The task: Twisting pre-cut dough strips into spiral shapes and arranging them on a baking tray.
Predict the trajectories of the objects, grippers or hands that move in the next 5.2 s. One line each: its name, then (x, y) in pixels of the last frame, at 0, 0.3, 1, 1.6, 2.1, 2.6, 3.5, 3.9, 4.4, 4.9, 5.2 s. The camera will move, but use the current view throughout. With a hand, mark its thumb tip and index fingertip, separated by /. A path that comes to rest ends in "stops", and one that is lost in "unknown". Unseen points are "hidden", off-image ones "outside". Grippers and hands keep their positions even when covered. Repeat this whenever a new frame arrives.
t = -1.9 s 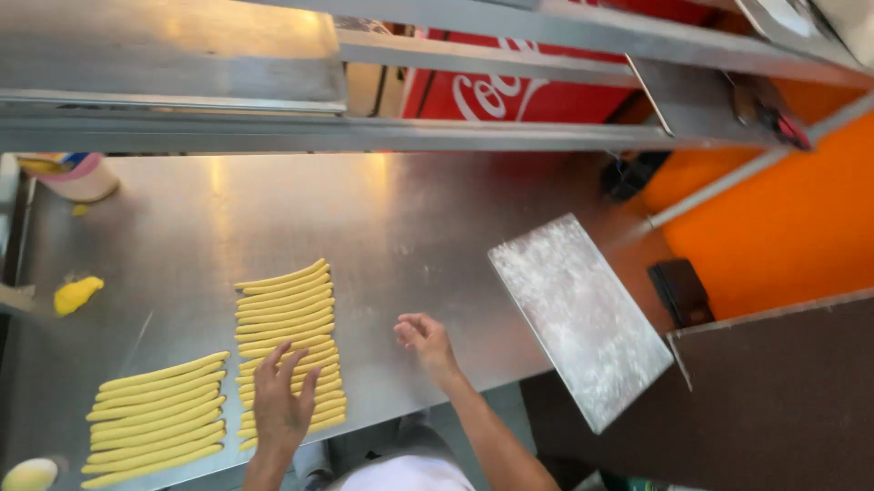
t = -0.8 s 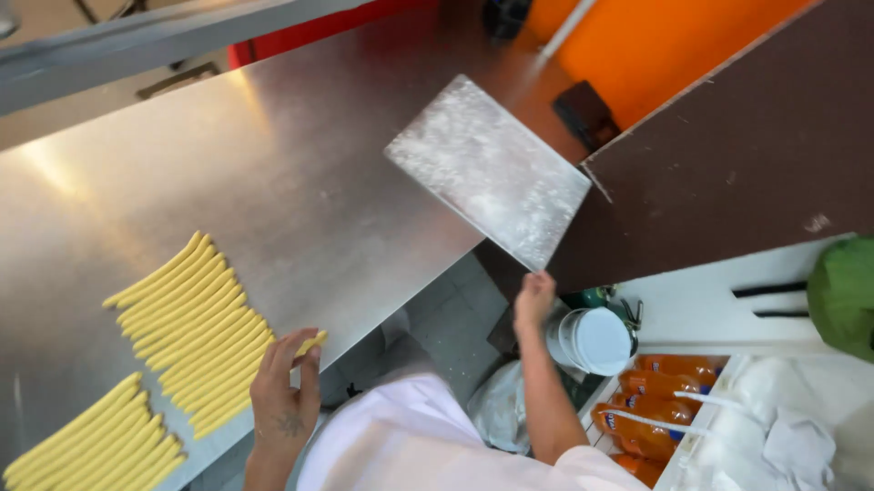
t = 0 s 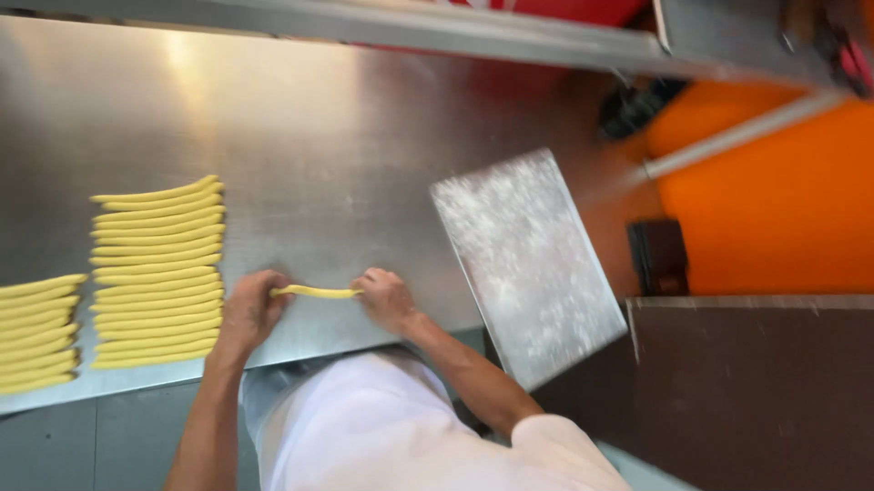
yellow dough strip: (318, 292) (337, 253) (333, 314) (305, 204) (295, 211) (332, 265) (359, 276) (329, 291) (304, 279) (336, 279) (338, 286)
left hand: (289, 295)/(287, 286) (312, 271)/(312, 260) (269, 325)/(272, 311) (263, 244)/(258, 236) (257, 243)/(254, 235) (270, 313)/(271, 306) (386, 310)/(388, 302) (333, 280)/(331, 278) (277, 265)/(271, 268) (293, 282)/(290, 285) (306, 281)/(301, 286)
right hand: (356, 296)/(354, 290) (371, 244)/(364, 235) (377, 335)/(390, 308) (360, 180)/(350, 182) (293, 134)/(302, 113) (366, 292)/(387, 264) (387, 301)/(384, 284) (363, 299)/(370, 281) (296, 285)/(309, 266) (358, 287)/(355, 269) (355, 296)/(370, 268)

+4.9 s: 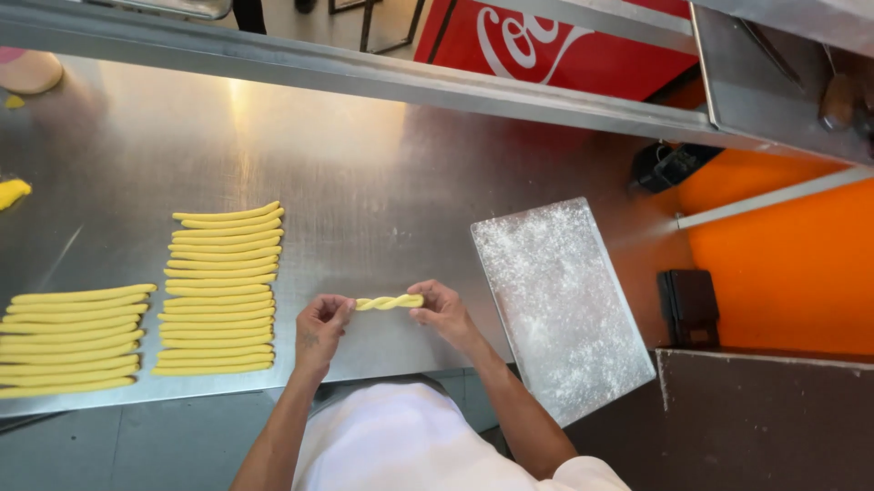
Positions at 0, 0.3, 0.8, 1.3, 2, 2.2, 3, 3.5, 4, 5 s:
floured metal baking tray: (563, 308) (563, 308) (563, 308) (563, 308) (563, 308) (563, 308) (563, 308) (563, 308) (554, 299) (545, 283)
left hand: (353, 303)/(349, 306) (361, 303)/(355, 307) (351, 308)/(349, 313) (356, 301)/(341, 311) (350, 332)/(354, 309) (337, 334)/(338, 303) (356, 339)/(348, 303) (384, 301)/(345, 275) (481, 223)/(476, 224) (381, 290)/(377, 264)
right hand: (410, 313)/(408, 294) (402, 320)/(417, 295) (409, 309)/(408, 299) (436, 309)/(431, 305) (432, 313)/(426, 309) (427, 309)/(423, 305) (378, 311)/(396, 283) (410, 239)/(397, 225) (611, 396)/(624, 404) (412, 303)/(415, 271)

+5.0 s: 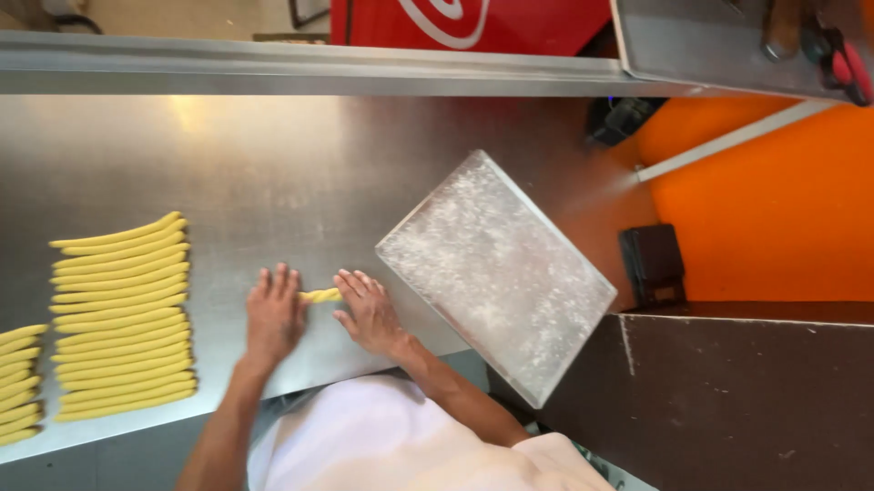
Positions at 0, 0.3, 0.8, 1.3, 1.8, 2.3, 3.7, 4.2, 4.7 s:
yellow dough strip: (320, 296) (319, 311) (317, 312) (322, 304) (315, 307) (298, 285) (318, 310) (326, 308) (422, 255)
left hand: (305, 301)/(296, 274) (284, 335)/(287, 310) (276, 321)/(282, 314) (283, 307)/(287, 303) (281, 313)/(284, 310) (272, 307)/(268, 301) (274, 314)/(278, 309) (298, 314)/(303, 305) (407, 246)/(413, 242)
right hand: (336, 314)/(334, 280) (330, 332)/(331, 304) (331, 307)/(335, 295) (336, 311)/(336, 300) (312, 339)/(331, 307) (273, 250)/(266, 214) (333, 331)/(336, 309) (334, 321)/(337, 307) (436, 262)/(441, 253)

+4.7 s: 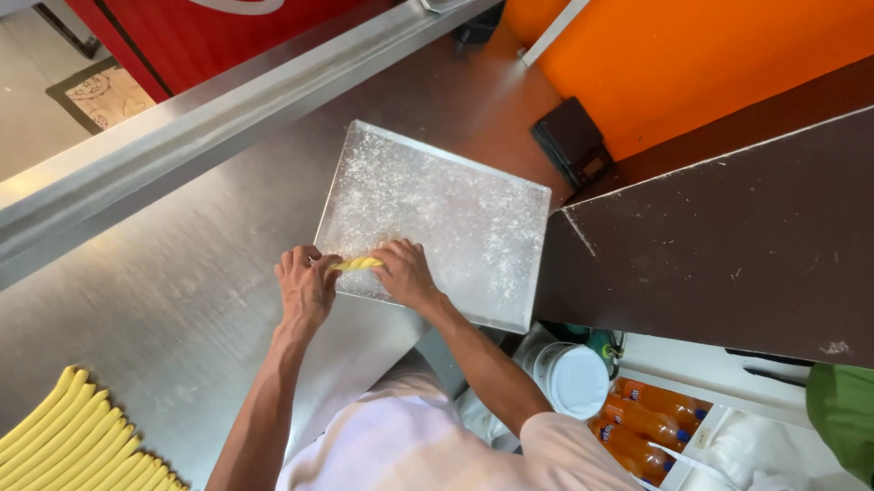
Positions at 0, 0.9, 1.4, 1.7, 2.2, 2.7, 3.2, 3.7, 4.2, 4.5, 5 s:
yellow dough strip: outside outside outside outside outside (206, 399) (228, 373) (268, 419) (189, 355) (187, 365) (234, 401)
left hand: (334, 273)/(337, 266) (327, 278)/(330, 269) (268, 360)/(266, 341) outside outside (188, 444)/(201, 416) (215, 397)/(209, 389) (212, 478)/(215, 464) (134, 433)/(143, 432) (136, 437)/(120, 422) (189, 483)/(191, 475)
right hand: (372, 270)/(372, 257) (381, 275)/(380, 263) (380, 291)/(378, 276) (240, 457)/(248, 454) outside (206, 385)/(197, 376) (164, 322)/(151, 290) (317, 413)/(314, 385) (223, 315)/(211, 318) (121, 290)/(101, 267) (254, 377)/(250, 350)

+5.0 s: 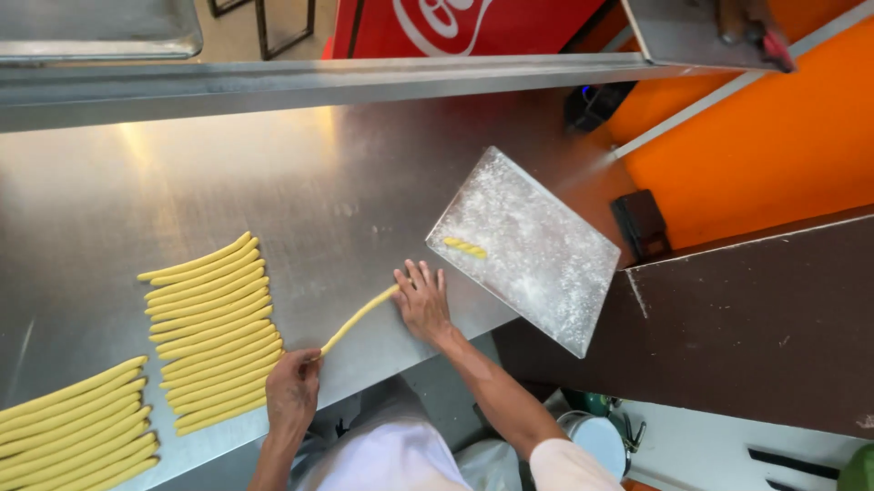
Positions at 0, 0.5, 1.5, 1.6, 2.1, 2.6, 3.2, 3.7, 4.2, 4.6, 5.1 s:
yellow dough strip: (356, 316) (344, 299) (401, 335) (399, 336) (401, 340) (356, 333) (385, 319) (376, 317) stops
left hand: (316, 360)/(319, 355) (313, 348)/(315, 339) (426, 382)/(433, 367) (431, 368)/(437, 358) (407, 347)/(410, 337) (371, 331)/(368, 327) (361, 328)/(355, 326) (355, 323)/(351, 323) (350, 315)/(347, 322) (344, 310)/(336, 325) (348, 336)/(348, 323)
right hand: (395, 292)/(396, 272) (315, 210)/(318, 185) (440, 351)/(437, 338) (437, 356)/(431, 346) (434, 344)/(426, 327) (348, 347)/(356, 314) (413, 315)/(409, 304) (402, 311)/(399, 303) (417, 312)/(414, 309) (424, 308)/(423, 309) (418, 311)/(416, 311)

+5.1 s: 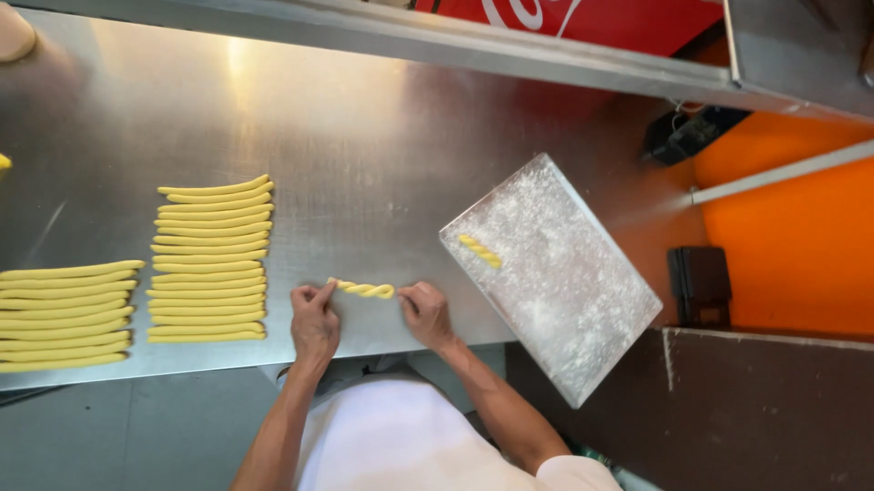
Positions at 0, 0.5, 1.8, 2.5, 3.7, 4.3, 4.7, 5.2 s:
yellow dough strip: (363, 289) (360, 287) (362, 291) (370, 280) (379, 281) (389, 291) (493, 251) (510, 228)
left hand: (325, 298)/(330, 285) (314, 294)/(333, 276) (336, 289)/(338, 287) (344, 286)/(343, 285) (352, 284)/(360, 278) (360, 293)/(369, 281) (473, 241)/(481, 238) (491, 225)/(498, 220)
right hand: (401, 296)/(399, 295) (398, 318)/(398, 316) (380, 301)/(382, 283) (380, 297)/(393, 261) (391, 291)/(394, 274) (400, 310)/(409, 289) (500, 266)/(506, 257) (520, 242)/(524, 234)

